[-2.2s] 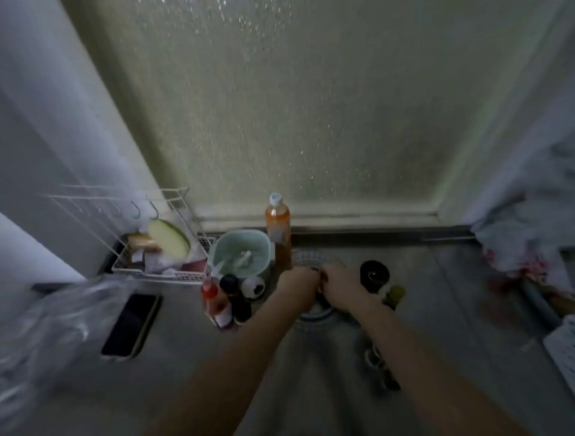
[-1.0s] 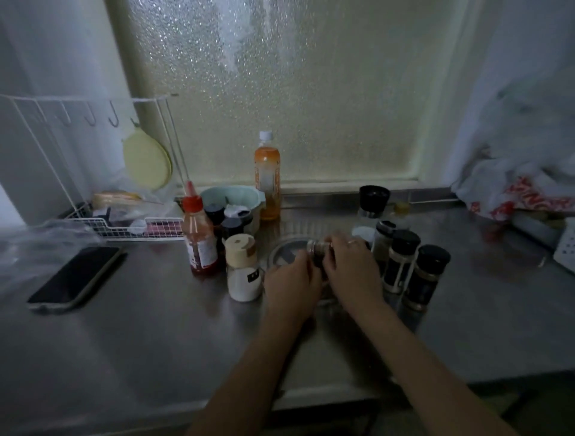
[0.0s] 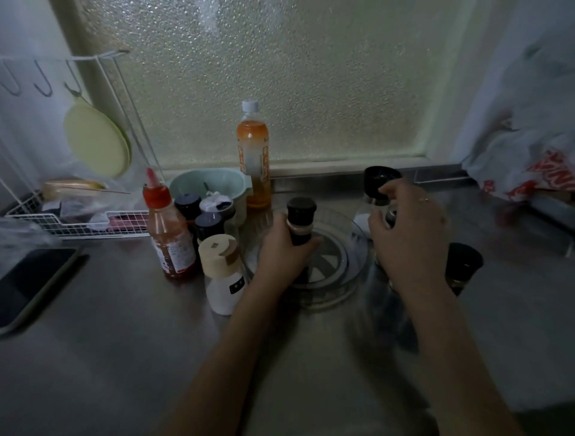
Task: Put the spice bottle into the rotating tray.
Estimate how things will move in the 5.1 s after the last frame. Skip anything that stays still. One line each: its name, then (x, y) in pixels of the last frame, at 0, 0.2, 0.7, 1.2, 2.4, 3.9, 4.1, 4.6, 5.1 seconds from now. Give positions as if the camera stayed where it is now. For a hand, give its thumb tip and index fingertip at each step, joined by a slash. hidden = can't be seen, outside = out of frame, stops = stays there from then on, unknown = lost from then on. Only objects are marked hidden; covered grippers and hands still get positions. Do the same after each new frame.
black-capped spice bottle: (300, 227) (305, 226) (309, 226) (301, 225) (284, 201) stops
black-capped spice bottle: (460, 268) (460, 268) (411, 239) (349, 203) (310, 200) stops
black-capped bottle of pale spice: (209, 227) (209, 227) (209, 227) (209, 227) (209, 227) (209, 227) (209, 227) (209, 227) (192, 228)
beige-capped salt shaker: (224, 274) (224, 274) (224, 274) (224, 274) (212, 282) (277, 228) (276, 229) (267, 241) (267, 241)
steel-lidded jar of brown spice: (392, 236) (392, 236) (392, 236) hidden (395, 225) (334, 238) stops
small yellow-capped bottle: (412, 199) (412, 199) (412, 199) (412, 199) (412, 199) (407, 212) (401, 212) (360, 203) (352, 227)
left hand: (320, 236)/(302, 220) (324, 237)/(304, 221) (328, 238)/(311, 223) (322, 224)/(307, 213) (248, 215)/(245, 222) (280, 202)/(276, 184) (286, 207)/(276, 187) (206, 214)/(181, 201) (207, 216)/(148, 207)
right hand: (375, 205)/(383, 190) (401, 217)/(408, 207) (393, 229)/(414, 228) (327, 192)/(355, 173) (383, 209)/(411, 194) (391, 209)/(432, 209) (388, 217)/(406, 215) (350, 196)/(351, 200) (396, 189)/(408, 178)

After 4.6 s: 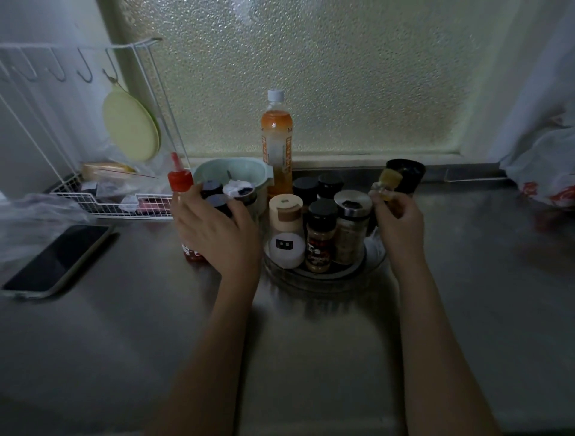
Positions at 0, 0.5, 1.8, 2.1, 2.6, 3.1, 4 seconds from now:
black-capped bottle of pale spice: (218, 209) (211, 212) (277, 191) (284, 185) (314, 174) (416, 159) (368, 181)
small yellow-capped bottle: (382, 198) (371, 222) (371, 222) (371, 222) (371, 222) (371, 222) hidden
black-topped glass salt grinder: (402, 183) (402, 183) (358, 186) (353, 177) stops
red-capped chili sauce bottle: (186, 216) (186, 216) (186, 216) (186, 216) (186, 216) (182, 205) (220, 154)
left hand: (226, 200)/(204, 187) (228, 202)/(173, 191) (284, 182)/(249, 162) (289, 181)/(256, 154) (281, 176)/(258, 147) (200, 207)/(145, 205) (250, 167)/(224, 157)
right hand: (372, 190)/(373, 195) (422, 186)/(437, 175) (356, 183)/(354, 182) (380, 157)/(384, 147) (311, 193)/(315, 180) (398, 163)/(429, 134) (348, 180)/(368, 155)

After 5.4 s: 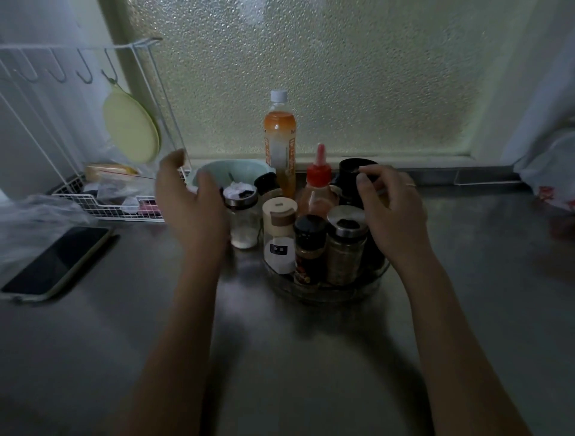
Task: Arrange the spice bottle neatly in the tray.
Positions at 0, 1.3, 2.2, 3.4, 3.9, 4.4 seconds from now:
black-capped bottle of orange spice: hidden (217, 216) (237, 194) (261, 224) stops
steel-lidded jar of white powder: (243, 216) (243, 216) (280, 167) (287, 200) (288, 188) (288, 188)
left hand: (202, 170)/(185, 152) (253, 225)/(228, 201) (257, 192)/(245, 174) (257, 231)/(259, 183) (257, 235)/(267, 192) (259, 235)/(265, 192)
right hand: (361, 173)/(357, 170) (257, 215)/(276, 196) (264, 165)/(266, 150) (279, 181)/(262, 173) (310, 189)/(310, 171) (308, 182)/(306, 167)

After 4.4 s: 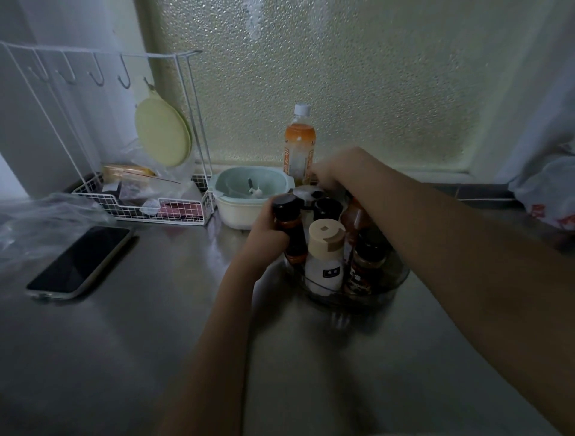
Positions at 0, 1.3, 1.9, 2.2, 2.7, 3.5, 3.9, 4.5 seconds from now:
black-capped bottle of orange spice: (290, 227) (300, 231) (305, 224) (318, 217) (294, 224) (287, 210) (302, 209) (302, 206)
left hand: (285, 240)/(293, 199) (294, 213)/(298, 202) (303, 198)/(300, 196) (318, 209)/(301, 177) (272, 194)/(287, 188) (289, 190)/(289, 196) (292, 205)/(311, 202) (318, 185)/(316, 196)
right hand: (328, 192)/(325, 177) (401, 163)/(386, 165) (409, 215)/(411, 193) (421, 208)/(428, 193) (434, 214)/(405, 210) (429, 215)/(408, 214) (425, 216)/(415, 201) (368, 236)/(385, 223)

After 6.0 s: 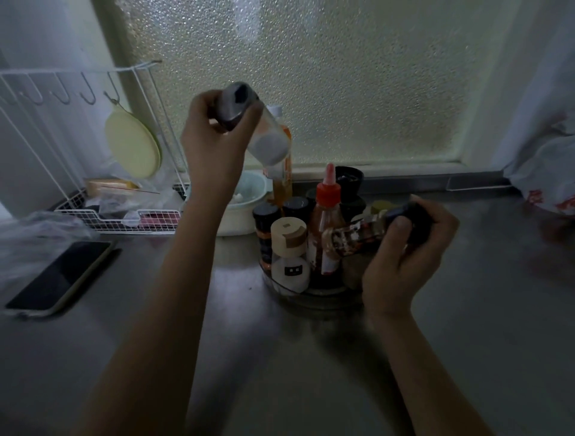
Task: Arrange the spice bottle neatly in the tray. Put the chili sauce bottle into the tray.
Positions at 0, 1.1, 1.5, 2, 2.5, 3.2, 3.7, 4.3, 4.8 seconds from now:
black-capped spice bottle with dark label: (377, 230) (438, 241) (436, 236) (440, 238) (434, 238) (430, 231) (407, 193) (277, 217) (289, 233)
steel-lidded jar of white powder: (253, 124) (384, 243) (380, 251) (385, 252) (385, 254) (364, 247) stops
red-capped chili sauce bottle: (326, 232) (326, 232) (326, 232) (326, 232) (326, 232) (326, 232) (326, 232) (335, 192) (340, 167)
left hand: (257, 103)/(234, 102) (400, 233)/(371, 201) (395, 223)/(355, 207) (402, 228)/(364, 214) (383, 242)/(368, 219) (266, 201)/(274, 197) (271, 242)/(280, 248) (304, 234)/(287, 219) (316, 242)/(289, 221)
right hand: (413, 213)/(412, 200) (476, 223)/(471, 222) (464, 215)/(467, 214) (471, 218)/(473, 219) (459, 220)/(464, 219) (432, 205)/(450, 200) (434, 167)/(448, 157) (261, 180)/(291, 175) (345, 126)/(359, 128)

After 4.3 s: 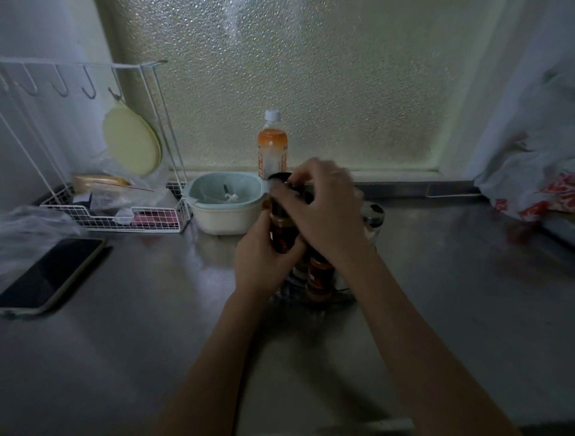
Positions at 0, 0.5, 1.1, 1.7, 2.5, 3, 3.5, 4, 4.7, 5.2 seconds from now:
black-capped spice bottle with dark label: (285, 216) (293, 231) (305, 237) (331, 241) stops
black-capped bottle of orange spice: (321, 272) (321, 272) (321, 272) (321, 272) (304, 237) (296, 243) (290, 248) stops
red-capped chili sauce bottle: (344, 178) (349, 170) (373, 167) (314, 170) (240, 199) (270, 200) (342, 242) (368, 234) (356, 234) (359, 244)
left hand: (306, 232)/(289, 219) (317, 241)/(291, 220) (317, 254)/(304, 217) (298, 219)/(266, 183) (273, 218)/(247, 210) (288, 219)/(256, 198) (254, 215)/(250, 201) (271, 246)/(268, 228) (271, 252)/(270, 229) (273, 251)/(267, 227)
right hand: (271, 180)/(298, 176) (349, 134)/(361, 137) (394, 128)/(400, 133) (330, 117)/(336, 127) (294, 234)/(300, 203) (271, 227)/(276, 175) (321, 242)/(335, 208) (352, 226)/(374, 196) (337, 220)/(366, 198) (342, 236)/(364, 214)

